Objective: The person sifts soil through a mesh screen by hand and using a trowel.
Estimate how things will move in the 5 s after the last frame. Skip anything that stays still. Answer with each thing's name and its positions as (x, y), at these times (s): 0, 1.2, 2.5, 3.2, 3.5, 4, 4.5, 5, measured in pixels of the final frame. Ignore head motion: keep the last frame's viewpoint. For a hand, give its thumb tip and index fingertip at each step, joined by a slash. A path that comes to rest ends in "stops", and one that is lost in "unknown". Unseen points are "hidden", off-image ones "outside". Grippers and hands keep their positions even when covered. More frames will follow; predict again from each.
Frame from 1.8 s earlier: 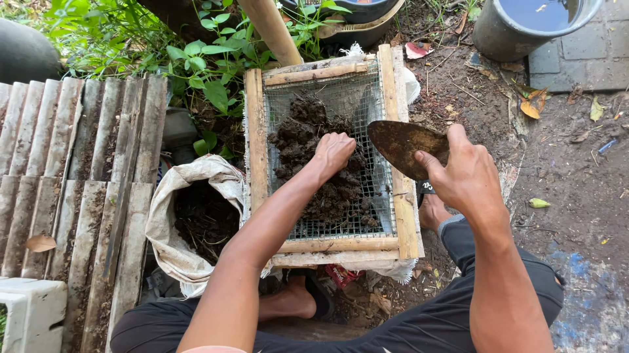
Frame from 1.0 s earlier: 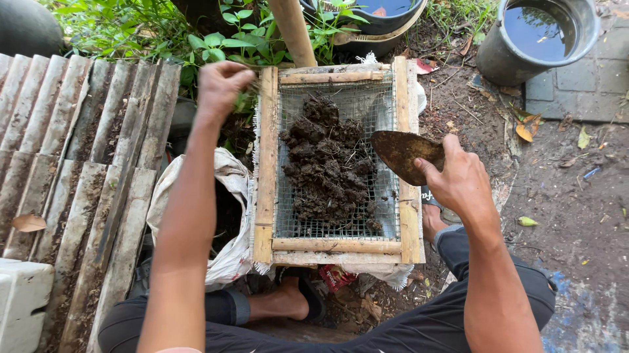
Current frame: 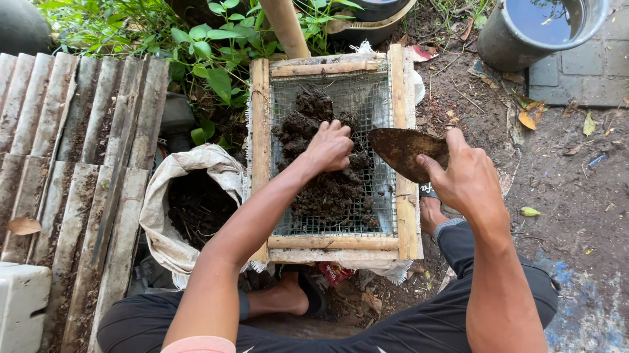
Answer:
metal hand trowel: (407, 152) (372, 161) (327, 129) (336, 132) (338, 103) (336, 113) (334, 120) (343, 107)
left hand: (342, 158)/(343, 155) (257, 139)/(243, 130) stops
right hand: (420, 160)/(444, 146) (389, 171)/(397, 161) (336, 138)/(352, 131) (351, 136)/(355, 133) (350, 113)/(361, 100) (360, 118)/(360, 109) (352, 118)/(351, 115) (356, 114)/(366, 110)

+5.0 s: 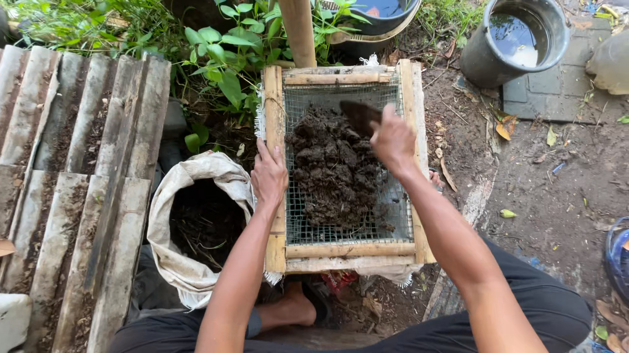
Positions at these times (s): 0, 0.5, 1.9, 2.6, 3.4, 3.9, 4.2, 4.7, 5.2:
metal hand trowel: (362, 117) (348, 124) (369, 150) (360, 138) (324, 110) (362, 153) (311, 151) (314, 154) (323, 152)
right hand: (374, 124)/(384, 119) (360, 127)/(364, 113) (376, 165)/(385, 164) (370, 147)/(384, 138) (340, 119)/(347, 107) (386, 158)/(389, 154) (331, 156)/(334, 147) (328, 165)/(337, 151) (342, 161)/(342, 153)

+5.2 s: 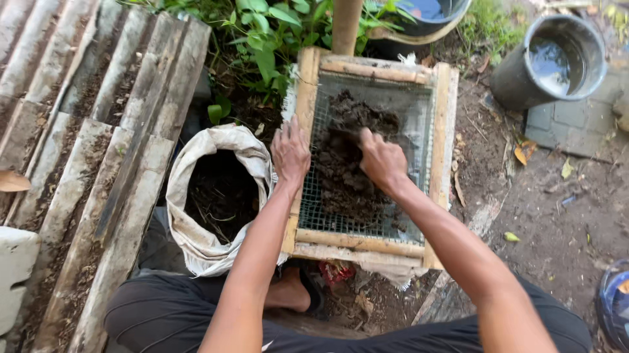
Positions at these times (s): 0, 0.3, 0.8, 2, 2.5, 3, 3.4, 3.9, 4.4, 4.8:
metal hand trowel: (348, 141) (376, 142) (376, 152) (389, 166) (374, 167) (363, 171) (367, 168) (374, 145) (381, 156) (363, 108)
right hand: (366, 152)/(367, 145) (394, 151)/(398, 149) (391, 160)/(401, 152) (400, 179)/(407, 178) (386, 184)/(386, 182) (369, 181)/(378, 171) (376, 179)/(384, 170) (386, 158)/(395, 151) (398, 169)/(403, 161) (380, 128)/(382, 114)

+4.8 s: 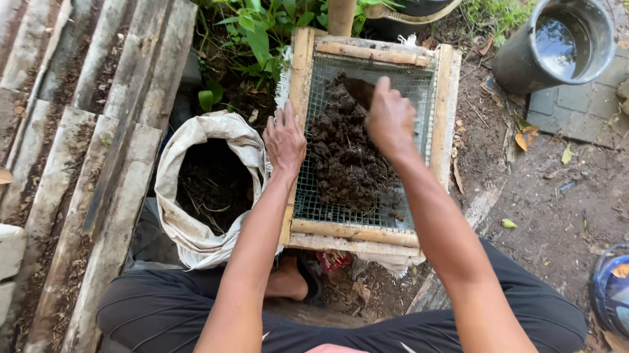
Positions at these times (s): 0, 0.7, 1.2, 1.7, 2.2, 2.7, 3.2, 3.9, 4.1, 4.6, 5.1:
metal hand trowel: (361, 93) (347, 92) (360, 103) (412, 132) (360, 100) (367, 105) (383, 108) (402, 111) (383, 107) (379, 112) (381, 102)
right hand: (378, 114)/(380, 100) (366, 112)/(364, 94) (379, 134)/(377, 110) (422, 147)/(429, 139) (370, 122)/(378, 96) (381, 128)/(384, 109) (393, 126)/(396, 115) (417, 126)/(421, 118) (400, 126)/(399, 113) (397, 129)/(395, 113) (399, 119)/(400, 109)

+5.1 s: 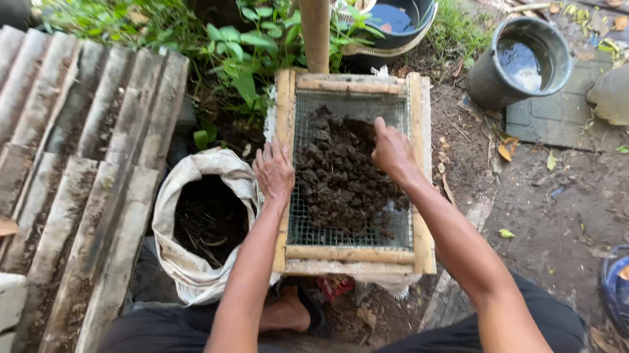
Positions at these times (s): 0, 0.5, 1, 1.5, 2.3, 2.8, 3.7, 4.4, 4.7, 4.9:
metal hand trowel: (362, 130) (359, 154) (341, 168) (362, 170) (344, 174) (343, 183) (364, 200) (358, 191) (384, 212) (383, 217)
left hand: (283, 148)/(275, 136) (283, 147)/(275, 136) (283, 148)/(274, 136) (284, 148)/(274, 135) (283, 148)/(275, 137) (282, 149)/(273, 137) (284, 149)/(274, 136) (313, 154)/(310, 144) (346, 201)/(345, 181) (313, 198)/(312, 176)
right hand: (380, 145)/(380, 136) (381, 167)/(377, 155) (356, 180)/(352, 170) (378, 184)/(379, 164) (365, 189)/(361, 179) (362, 198)/(362, 183) (383, 216)/(386, 211) (371, 206)/(375, 202) (392, 227)/(403, 225) (390, 232)/(400, 230)

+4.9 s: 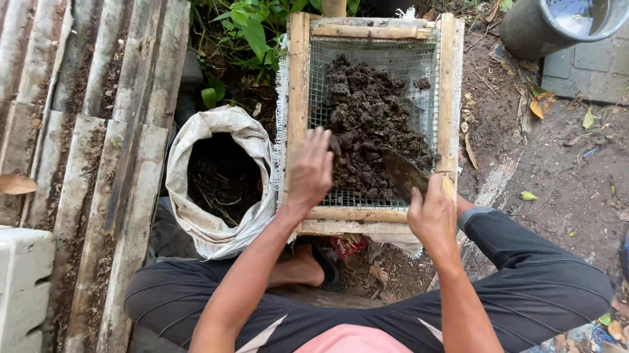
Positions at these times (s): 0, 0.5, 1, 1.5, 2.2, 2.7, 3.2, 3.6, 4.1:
metal hand trowel: (406, 175) (331, 145) (351, 143) (361, 160) (357, 156) (344, 148) (360, 143) (361, 151) (347, 151)
left hand: (331, 154)/(330, 131) (311, 153)/(306, 135) (306, 153)/(304, 132) (307, 153)/(306, 133) (314, 159)/(314, 154) (323, 158)/(313, 161) (312, 155)/(312, 150) (307, 153)/(308, 138) (305, 154)/(306, 136)
right hand: (413, 191)/(424, 189) (352, 158)/(348, 152) (373, 159)/(369, 148) (379, 180)/(380, 176) (378, 170)/(378, 163) (360, 161)/(363, 154) (378, 157)/(382, 146) (378, 166)/(382, 157) (362, 163)/(364, 152)

